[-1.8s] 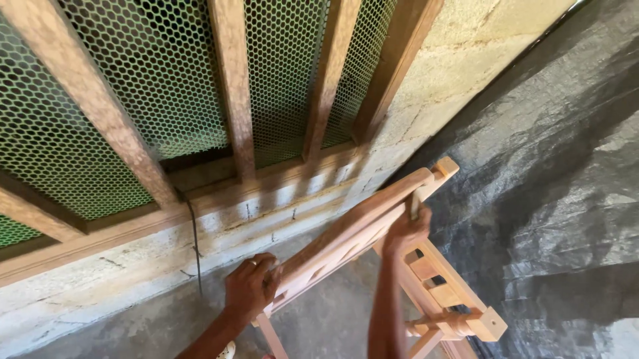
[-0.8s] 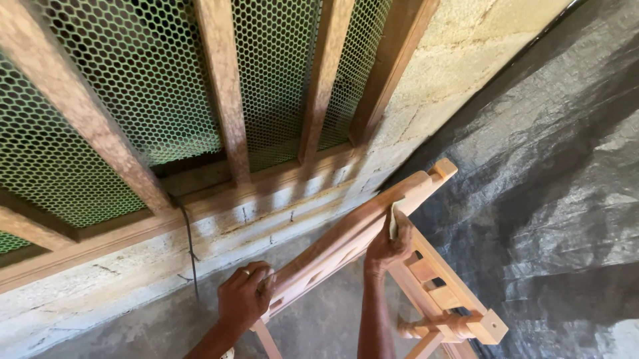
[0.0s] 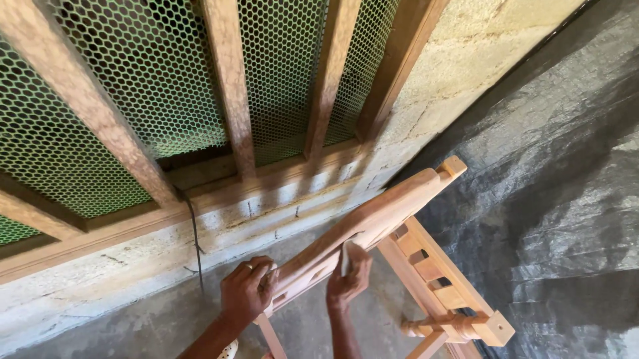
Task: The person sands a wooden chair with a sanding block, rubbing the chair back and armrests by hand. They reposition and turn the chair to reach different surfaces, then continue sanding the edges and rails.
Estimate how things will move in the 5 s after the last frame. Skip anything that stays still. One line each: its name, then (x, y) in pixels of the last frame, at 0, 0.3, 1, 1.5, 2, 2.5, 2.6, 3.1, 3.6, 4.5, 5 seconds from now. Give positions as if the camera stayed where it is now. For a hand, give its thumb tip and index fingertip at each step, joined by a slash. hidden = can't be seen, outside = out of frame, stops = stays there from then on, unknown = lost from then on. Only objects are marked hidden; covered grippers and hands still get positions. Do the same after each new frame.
folded pale sandpaper pad: (345, 257) (397, 226) (413, 213) (454, 189) (354, 257) (427, 205) (410, 219) (340, 266) (363, 246) (356, 242) (438, 196)
right hand: (343, 246)/(349, 245) (394, 214)/(395, 217) (411, 202)/(414, 201) (449, 180)/(450, 183) (354, 242)/(360, 240) (422, 197)/(422, 200) (407, 208)/(407, 209) (336, 257)/(341, 255) (360, 237)/(366, 234) (359, 239)/(376, 225) (430, 195)/(444, 184)

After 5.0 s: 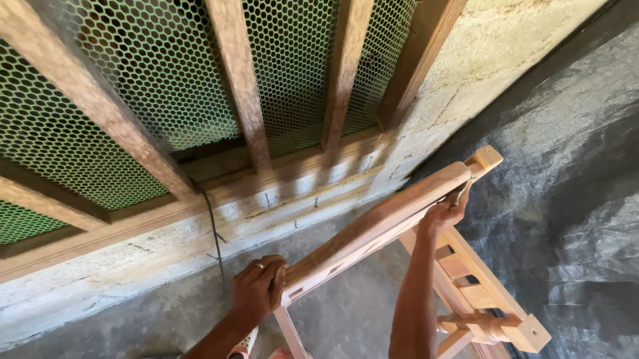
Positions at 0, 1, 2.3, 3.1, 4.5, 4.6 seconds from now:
folded pale sandpaper pad: (462, 192) (399, 228) (316, 282) (412, 211) (414, 211) (396, 218)
left hand: (282, 267)/(283, 266) (282, 263)/(284, 262) (282, 261)/(282, 262) (276, 268)/(280, 263) (355, 247)/(348, 217) (360, 240)/(351, 210)
right hand: (453, 192)/(469, 179) (392, 222)/(413, 211) (327, 293)/(326, 267) (404, 213)/(424, 201) (406, 220)/(422, 201) (393, 225)/(412, 207)

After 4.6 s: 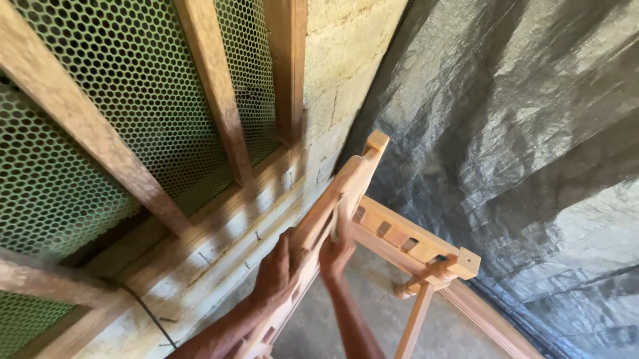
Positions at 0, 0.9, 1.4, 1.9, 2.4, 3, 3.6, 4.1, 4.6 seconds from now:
folded pale sandpaper pad: (334, 222) (387, 177) (387, 165) (390, 168) (388, 183) (370, 195) (383, 181) (387, 176) (354, 206)
left hand: (306, 253)/(291, 230) (289, 260)/(278, 237) (285, 262)/(275, 238) (290, 262)/(278, 238) (291, 263)/(278, 240) (285, 262)/(273, 237) (280, 268)/(266, 240) (276, 265)/(262, 243) (273, 268)/(259, 244)
right hand: (335, 229)/(343, 207) (385, 179)/(392, 162) (390, 173)/(388, 156) (397, 178)/(390, 160) (387, 189)/(388, 172) (373, 197)/(375, 179) (381, 180)/(388, 168) (387, 175)/(393, 158) (357, 205)/(355, 192)

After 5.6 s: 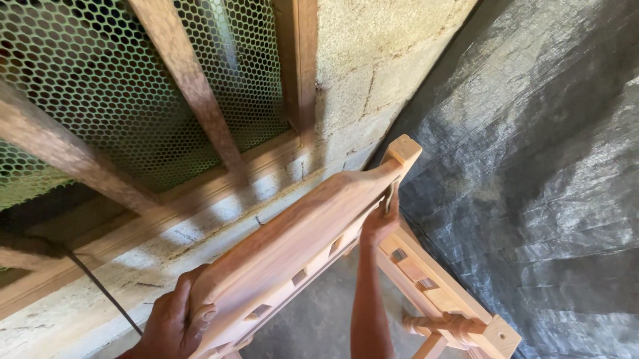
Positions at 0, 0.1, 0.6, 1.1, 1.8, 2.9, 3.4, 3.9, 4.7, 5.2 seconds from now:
folded pale sandpaper pad: (388, 198) (393, 194) (372, 215) (335, 243) (327, 245) (386, 201) (311, 263) (389, 193) (394, 189) (332, 241)
left hand: (213, 309)/(206, 270) (212, 307)/(206, 270) (211, 307)/(204, 268) (215, 308)/(208, 269) (216, 305)/(210, 270) (216, 307)/(209, 269) (216, 302)/(209, 264) (219, 302)/(211, 265) (222, 302)/(213, 263) (222, 298)/(217, 260)
right hand: (388, 193)/(397, 181) (389, 190)/(396, 179) (370, 211)/(378, 200) (346, 241)/(348, 223) (338, 246)/(338, 224) (384, 190)/(395, 181) (314, 259)/(319, 243) (387, 185)/(396, 176) (394, 181)/(399, 175) (339, 244)/(333, 232)

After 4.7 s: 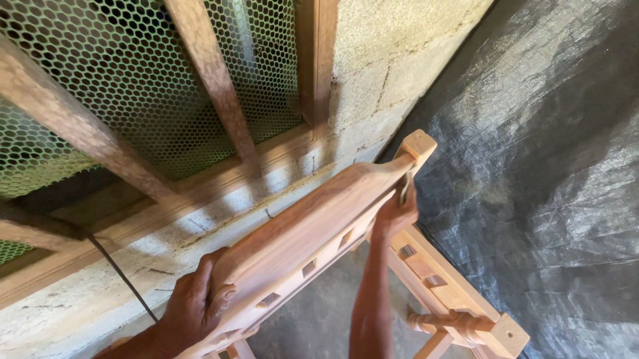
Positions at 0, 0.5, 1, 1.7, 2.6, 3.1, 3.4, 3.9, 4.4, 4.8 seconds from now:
folded pale sandpaper pad: (404, 188) (342, 237) (392, 197) (386, 209) (314, 260) (238, 320) (241, 315) (256, 300) (284, 276) (230, 327)
left hand: (234, 289)/(226, 251) (235, 285)/(230, 248) (239, 289)/(228, 251) (247, 283)/(242, 251) (242, 281)/(237, 252) (167, 320)/(180, 310) (170, 312)/(181, 299) (170, 311)/(184, 299) stops
right hand: (404, 180)/(409, 176) (349, 239)/(343, 227) (389, 193)/(396, 184) (380, 202)/(388, 197) (314, 251)/(325, 242) (239, 323)/(249, 306) (245, 324)/(246, 304) (255, 304)/(263, 291) (282, 270)/(293, 264) (231, 322)/(240, 312)

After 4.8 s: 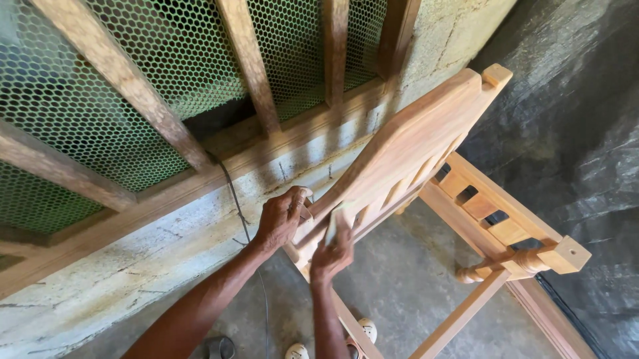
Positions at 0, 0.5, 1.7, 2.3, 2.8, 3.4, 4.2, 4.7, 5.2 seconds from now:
folded pale sandpaper pad: (332, 225) (387, 183) (353, 208) (326, 225) (320, 230) (321, 229) (322, 224) (364, 196) (415, 155)
right hand: (334, 221)/(341, 214) (386, 177)/(391, 175) (352, 203)/(357, 199) (326, 226)/(326, 216) (320, 230)/(321, 224) (320, 227)/(323, 222) (323, 225)/(323, 220) (360, 191)/(363, 187) (406, 150)/(411, 145)

